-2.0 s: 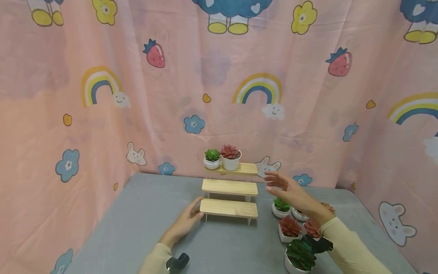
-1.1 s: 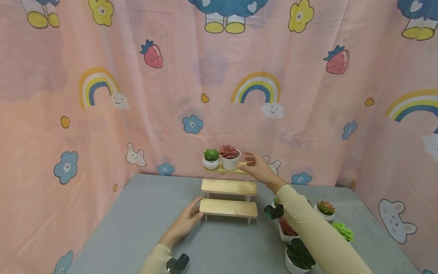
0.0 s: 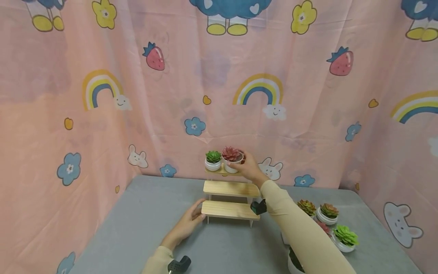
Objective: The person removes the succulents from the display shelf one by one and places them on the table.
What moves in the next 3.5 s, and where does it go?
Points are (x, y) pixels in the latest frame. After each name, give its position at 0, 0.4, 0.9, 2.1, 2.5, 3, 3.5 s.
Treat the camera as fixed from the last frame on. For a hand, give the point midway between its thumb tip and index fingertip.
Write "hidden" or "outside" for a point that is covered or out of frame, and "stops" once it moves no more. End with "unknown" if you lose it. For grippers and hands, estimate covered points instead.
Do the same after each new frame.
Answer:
red succulent in round white pot: (233, 160) (234, 161) (239, 160) (273, 180) (288, 193) (306, 209) (318, 224)
right hand: (237, 156) (239, 157) (244, 157) (277, 177) (292, 186) (311, 201) (322, 214)

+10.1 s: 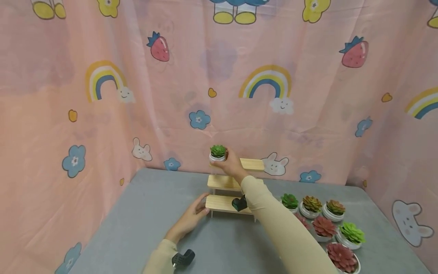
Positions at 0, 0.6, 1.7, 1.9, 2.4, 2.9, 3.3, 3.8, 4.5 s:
green succulent in round white pot: (218, 155) (223, 155) (243, 159) (247, 161) (262, 170) (281, 184) (300, 196) (319, 211) (354, 233)
right hand: (222, 154) (227, 156) (247, 160) (250, 162) (266, 170) (286, 181) (303, 193) (324, 208) (359, 227)

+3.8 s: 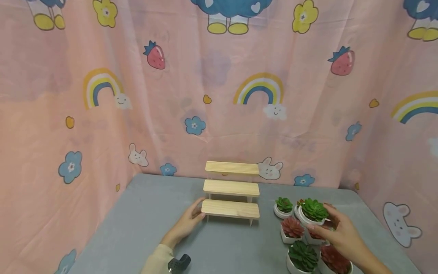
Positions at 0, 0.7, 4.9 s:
green succulent in round white pot: (312, 213) (346, 234) (368, 265)
right hand: (317, 210) (351, 228) unknown

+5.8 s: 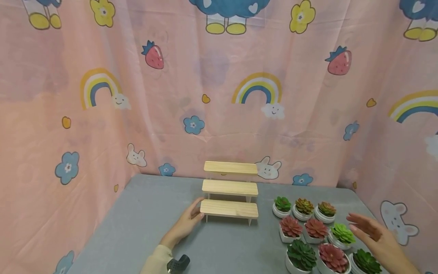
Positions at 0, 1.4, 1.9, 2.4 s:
right hand: (352, 217) (306, 197) (290, 191) (273, 185)

